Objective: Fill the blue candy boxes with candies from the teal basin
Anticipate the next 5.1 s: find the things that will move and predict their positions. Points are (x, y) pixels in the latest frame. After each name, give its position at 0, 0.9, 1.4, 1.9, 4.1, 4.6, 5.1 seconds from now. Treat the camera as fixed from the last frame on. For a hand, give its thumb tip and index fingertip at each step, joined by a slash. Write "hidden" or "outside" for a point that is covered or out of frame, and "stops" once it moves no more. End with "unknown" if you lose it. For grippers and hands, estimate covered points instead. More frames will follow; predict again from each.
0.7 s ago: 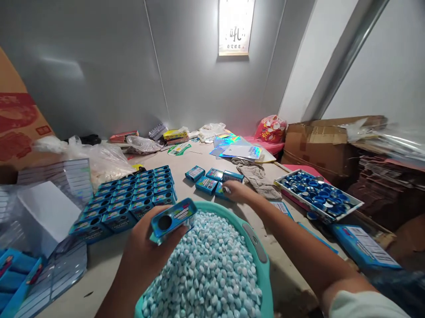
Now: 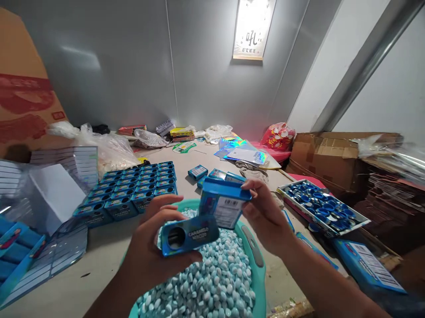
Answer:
blue candy box: (190, 235) (177, 254) (158, 226) (216, 199) (189, 263) (154, 224) (179, 211)
blue candy box: (224, 201) (167, 224) (136, 211) (122, 230) (180, 232) (138, 208) (169, 200)
left hand: (199, 252)/(184, 223) (184, 259)/(151, 202) (175, 228)/(126, 205) (121, 229)/(99, 217) (200, 285)/(178, 220) (174, 231)/(140, 199) (186, 227)/(165, 192)

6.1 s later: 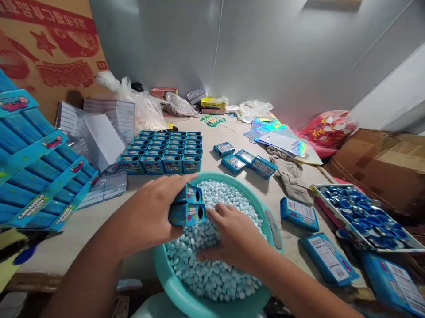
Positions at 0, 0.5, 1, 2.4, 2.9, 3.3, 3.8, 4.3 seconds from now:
blue candy box: (188, 214) (192, 213) (205, 215) (222, 205) (210, 207) (204, 205) (195, 200) (210, 215)
blue candy box: (188, 194) (191, 196) (201, 197) (213, 187) (207, 187) (201, 186) (193, 182) (208, 196)
handful of pale blue candies: hidden (218, 222) (226, 190) (233, 194) (215, 199) (209, 197) (199, 193) (212, 206)
handful of pale blue candies: hidden hidden hidden hidden hidden hidden (223, 225) (245, 180)
left hand: (178, 219)/(198, 176) (182, 223)/(198, 182) (201, 227)/(211, 181) (220, 217)/(217, 175) (211, 221)/(203, 180) (208, 217)/(199, 178) (205, 216)/(190, 175) (207, 229)/(208, 186)
right hand: (199, 257)/(206, 218) (213, 231)/(210, 221) (217, 174)/(221, 175) (230, 165)/(228, 179) (247, 184)/(228, 184) (208, 268)/(214, 221) (216, 230)/(219, 229) (224, 177)/(226, 177)

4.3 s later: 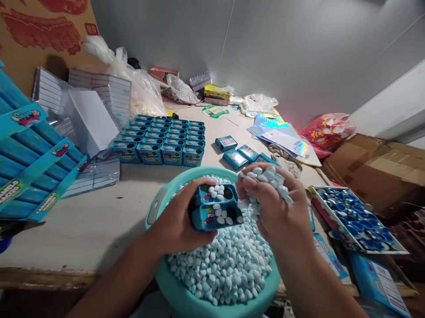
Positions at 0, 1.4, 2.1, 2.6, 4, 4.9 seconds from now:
blue candy box: (217, 216) (219, 224) (217, 219) (213, 224) (214, 218) (215, 217)
blue candy box: (215, 194) (213, 201) (211, 196) (209, 201) (215, 195) (214, 193)
handful of pale blue candies: (267, 183) (233, 209) (228, 206) hidden hidden hidden
right hand: (241, 176)/(243, 177) (248, 184)/(231, 195) (249, 193)/(214, 167) (222, 200)/(211, 194) (237, 218)/(225, 220) (237, 213)/(232, 214)

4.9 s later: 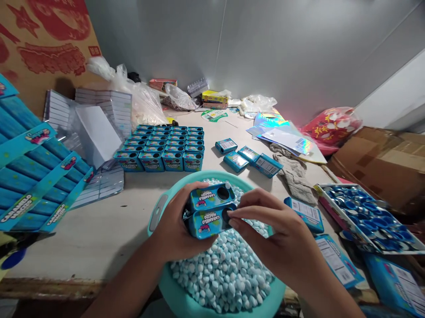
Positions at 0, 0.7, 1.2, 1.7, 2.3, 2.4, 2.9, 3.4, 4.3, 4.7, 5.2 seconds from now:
blue candy box: (212, 222) (203, 234) (196, 242) (207, 238) (219, 233) (220, 231) (216, 228) (217, 227) (217, 222) (216, 229) (217, 220)
blue candy box: (211, 197) (205, 202) (197, 205) (202, 205) (216, 207) (215, 207) (210, 204) (211, 203) (212, 198) (211, 204) (211, 197)
handful of pale blue candies: hidden hidden hidden hidden (266, 191) (253, 189) (237, 203) (228, 207) (221, 200) hidden hidden
left hand: (213, 233)/(210, 187) (215, 253)/(200, 188) (214, 256)/(187, 191) (212, 247)/(193, 193) (215, 250)/(213, 193) (216, 250)/(214, 194) (213, 247)/(213, 191) (215, 246)/(213, 191) (212, 234)/(210, 185) (213, 240)/(214, 190) (213, 235)/(208, 186)
right hand: (233, 217)/(227, 218) (242, 195)/(230, 188) (220, 273)/(214, 218) unknown

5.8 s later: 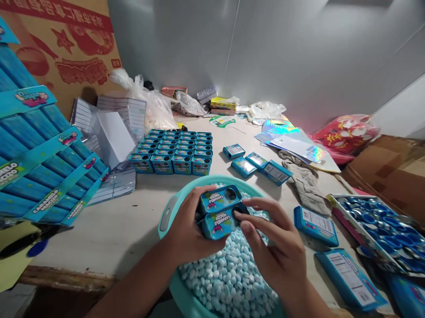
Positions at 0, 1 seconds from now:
blue candy box: (224, 222) (229, 212)
blue candy box: (220, 199) (222, 190)
left hand: (223, 234)/(216, 189) (240, 232)/(216, 186)
right hand: (247, 222)/(237, 213) (254, 225)/(242, 186)

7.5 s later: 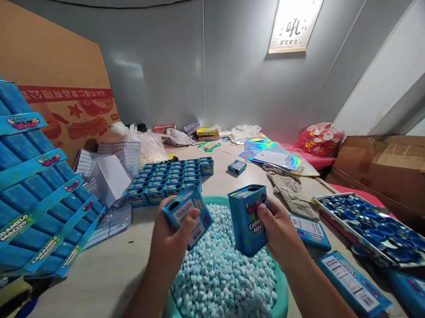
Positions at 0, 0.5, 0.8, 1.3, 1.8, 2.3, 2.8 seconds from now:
blue candy box: (188, 216) (194, 219) (195, 217) (206, 217) (178, 202) (182, 203) (189, 193)
blue candy box: (249, 219) (245, 208) (214, 212) (205, 241) (185, 219) (188, 220) (196, 207)
handful of pale blue candies: hidden hidden hidden hidden hidden (214, 256) (226, 247)
left hand: (193, 208)/(183, 203) (200, 214)/(186, 210) (188, 229)/(189, 203) (215, 262)/(202, 211) (199, 217)/(176, 203) (200, 219)/(180, 204) (209, 208)/(184, 192)
right hand: (249, 204)/(240, 205) (241, 209)/(252, 195) (208, 247)/(218, 203) (214, 268)/(218, 204) (207, 281)/(203, 219) (215, 286)/(201, 251) (220, 260)/(215, 252)

